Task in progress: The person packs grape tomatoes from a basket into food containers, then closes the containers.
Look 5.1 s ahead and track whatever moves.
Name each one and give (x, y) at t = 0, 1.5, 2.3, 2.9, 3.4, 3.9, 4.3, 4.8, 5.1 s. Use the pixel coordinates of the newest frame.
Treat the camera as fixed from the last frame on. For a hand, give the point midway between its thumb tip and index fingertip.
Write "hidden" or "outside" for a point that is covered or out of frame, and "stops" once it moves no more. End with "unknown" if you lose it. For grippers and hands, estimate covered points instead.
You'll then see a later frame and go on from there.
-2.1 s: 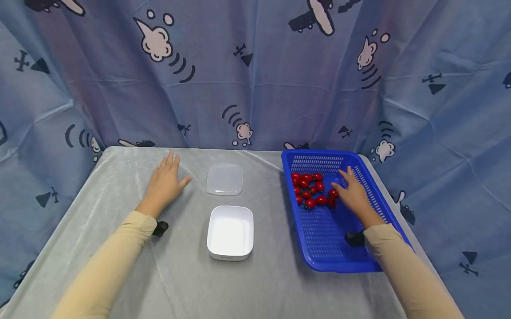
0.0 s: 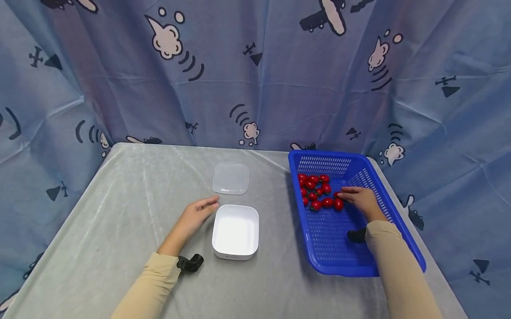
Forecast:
red grape tomato: (338, 195) (314, 176) (280, 186) (256, 195) (239, 208) (231, 213) (226, 216) stops
right hand: (348, 191) (327, 170) (293, 180) (268, 190) (248, 203) (240, 209) (234, 212) (232, 216) (232, 217)

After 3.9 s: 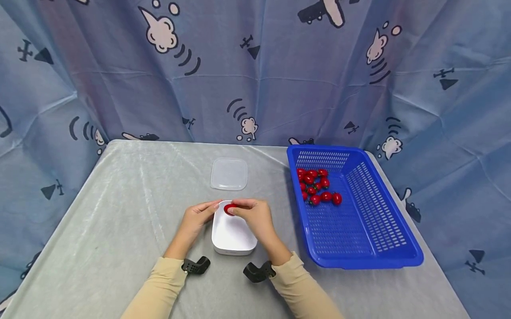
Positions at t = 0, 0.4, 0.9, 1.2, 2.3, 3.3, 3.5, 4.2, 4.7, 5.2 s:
red grape tomato: (230, 209) (225, 212) (224, 215) stops
right hand: (239, 205) (233, 208) (231, 212) (231, 213) (243, 198) (343, 168) (349, 173) (352, 184) (348, 192) (346, 195)

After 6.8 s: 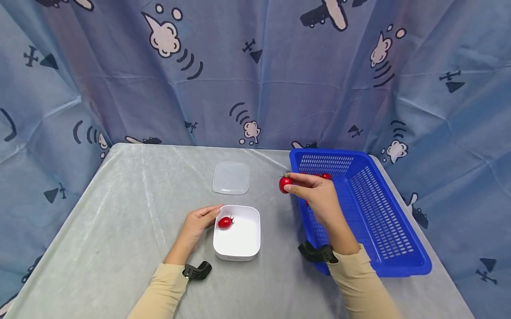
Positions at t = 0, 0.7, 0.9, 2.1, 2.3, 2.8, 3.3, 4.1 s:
red grape tomato: (285, 184) (256, 198) (245, 207) (224, 217) (223, 218) (225, 217) (224, 223) (224, 223)
right hand: (295, 179) (264, 194) (253, 202) (231, 214) (230, 214) (232, 213) (246, 204) (309, 173)

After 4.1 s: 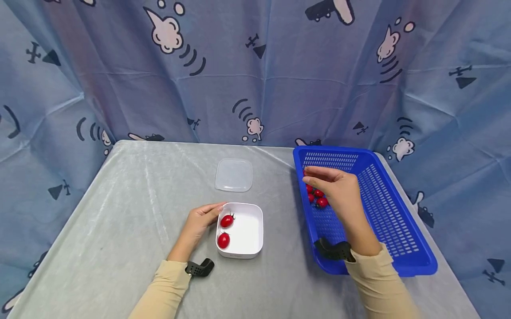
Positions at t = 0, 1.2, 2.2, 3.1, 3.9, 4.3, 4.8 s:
red grape tomato: (334, 200) (334, 200) (333, 199) (316, 180) (289, 185) (276, 190) (262, 199)
right hand: (313, 172) (343, 188) (340, 194) (326, 175) (299, 181) (286, 186) (272, 195)

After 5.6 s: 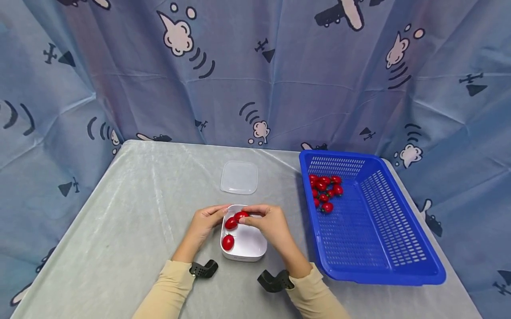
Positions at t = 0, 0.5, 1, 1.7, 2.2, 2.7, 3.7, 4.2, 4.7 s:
red grape tomato: (241, 217) (234, 223) (233, 227) (233, 229) (241, 229) stops
right hand: (250, 215) (241, 221) (238, 226) (239, 227) (246, 218) (269, 200) (336, 183) (337, 194) (336, 202)

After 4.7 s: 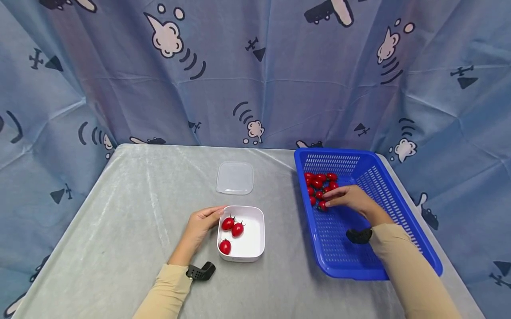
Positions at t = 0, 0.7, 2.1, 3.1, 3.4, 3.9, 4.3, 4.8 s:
red grape tomato: (323, 206) (322, 193) (269, 198) (230, 228) (227, 231) (229, 235) stops
right hand: (331, 200) (333, 189) (276, 196) (236, 226) (233, 230) (235, 226) (268, 201) (330, 168)

